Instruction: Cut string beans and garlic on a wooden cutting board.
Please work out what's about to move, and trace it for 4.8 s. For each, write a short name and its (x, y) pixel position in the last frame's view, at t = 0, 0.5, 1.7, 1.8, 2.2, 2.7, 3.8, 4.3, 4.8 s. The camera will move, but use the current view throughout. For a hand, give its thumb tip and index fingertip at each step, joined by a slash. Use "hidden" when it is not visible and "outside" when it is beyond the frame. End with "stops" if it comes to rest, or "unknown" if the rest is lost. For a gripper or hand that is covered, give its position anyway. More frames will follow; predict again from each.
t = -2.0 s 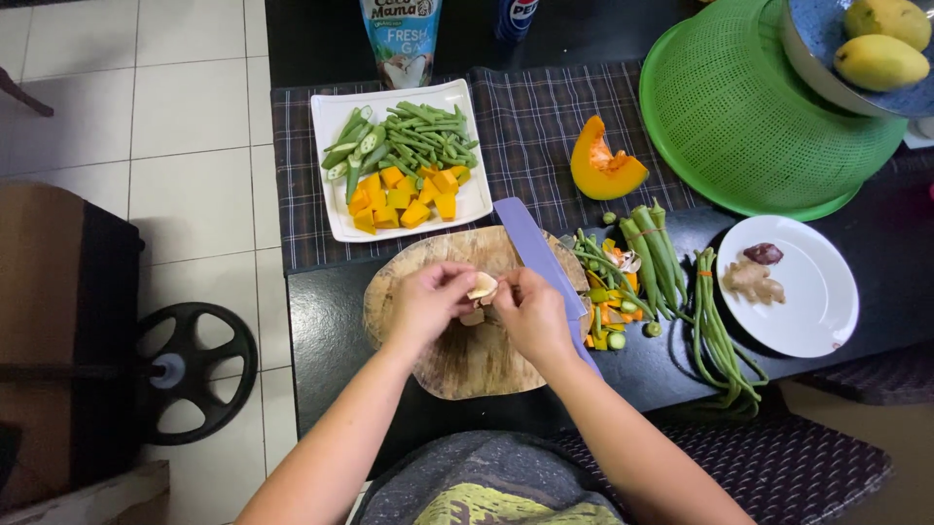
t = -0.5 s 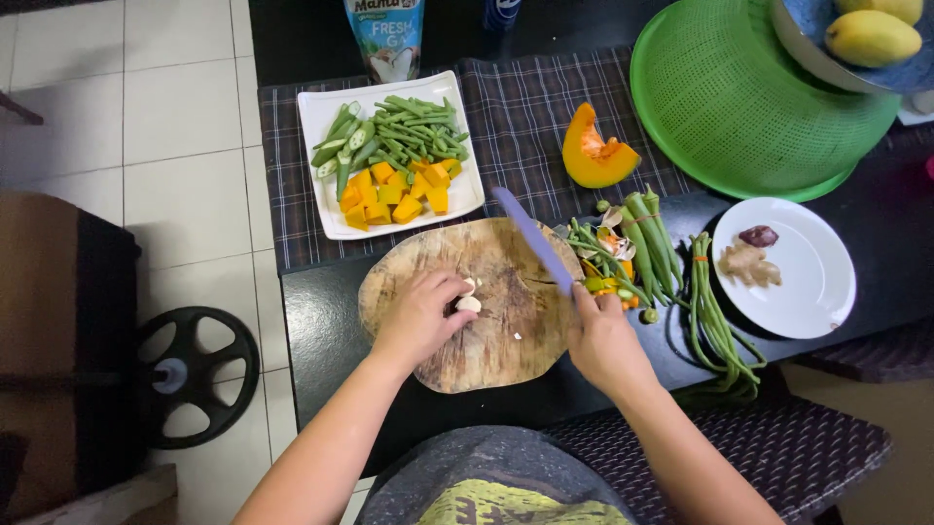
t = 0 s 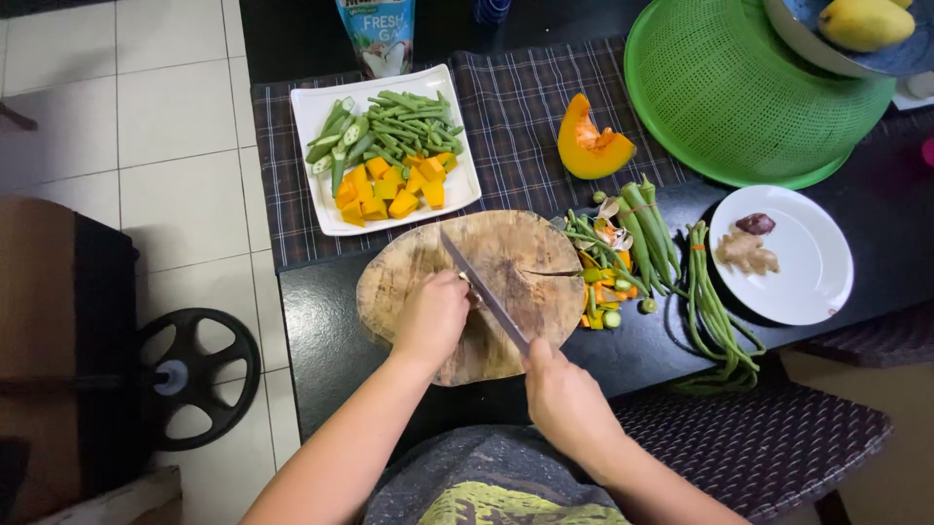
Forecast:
purple kitchen knife: (509, 327) (506, 314) (490, 315) (490, 322) (494, 314) (486, 321) (491, 304) (484, 300) (482, 290)
right hand: (533, 365)/(543, 362) (521, 347)/(533, 341) (510, 349)/(522, 345) (517, 360)/(522, 354) (515, 348)/(523, 343) (508, 351)/(514, 347) (505, 331)/(515, 329) (497, 327)/(510, 320) (494, 311)/(507, 308)

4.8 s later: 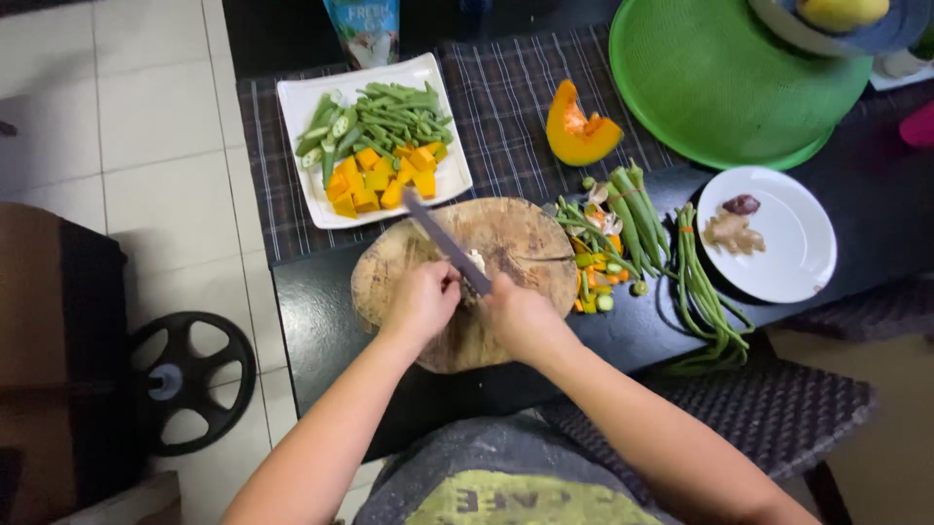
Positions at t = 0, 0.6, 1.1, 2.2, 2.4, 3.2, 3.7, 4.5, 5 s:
purple kitchen knife: (476, 279) (497, 267) (490, 269) (488, 280) (497, 269) (538, 284) (565, 293) (546, 304) (546, 253)
peeled garlic: (473, 271) (477, 290) (481, 280) (489, 272) (486, 282) (500, 269) (493, 263) (502, 265) (502, 265)
left hand: (455, 286)/(455, 279) (469, 266)/(472, 265) (470, 270)/(475, 265) (470, 281)/(468, 276) (468, 273)/(464, 269) (483, 279)/(489, 244) (470, 263)/(475, 239) (453, 266)/(457, 250) (476, 279)/(476, 265)
right hand: (489, 299)/(502, 296) (507, 286)/(522, 288) (512, 298)/(519, 297) (504, 304)/(513, 301) (508, 289)/(521, 287) (536, 300)/(541, 312) (564, 313)/(577, 325) (558, 330)/(571, 336) (550, 293)/(557, 250)

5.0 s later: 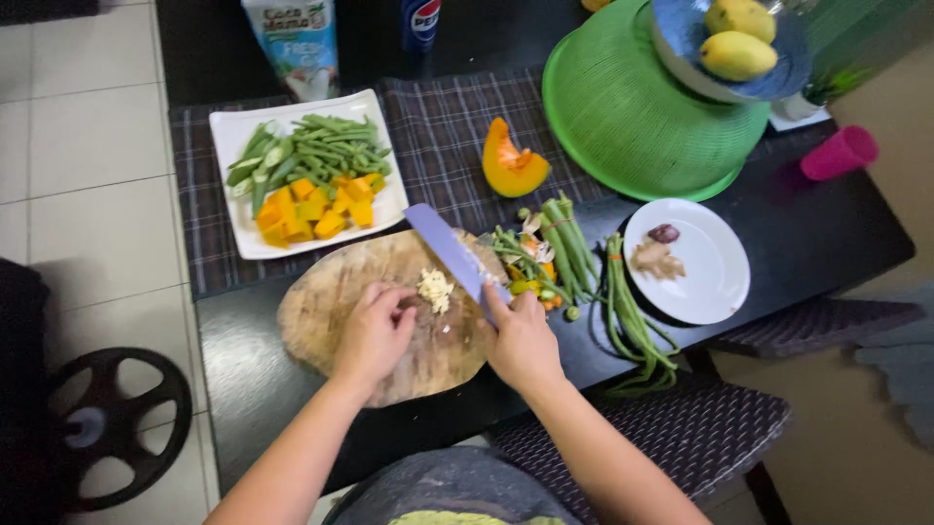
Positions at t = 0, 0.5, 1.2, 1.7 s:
purple kitchen knife: (480, 284) (496, 291) (496, 291) (522, 276)
small red onion: (664, 233) (668, 241) (475, 351) (431, 354)
left hand: (413, 309)/(413, 295) (402, 326)/(404, 311) (489, 372)/(481, 347) (456, 360)/(458, 349)
right hand: (486, 322)/(493, 281) (666, 238)/(675, 225) (499, 334)/(511, 331) (559, 304)/(556, 264)

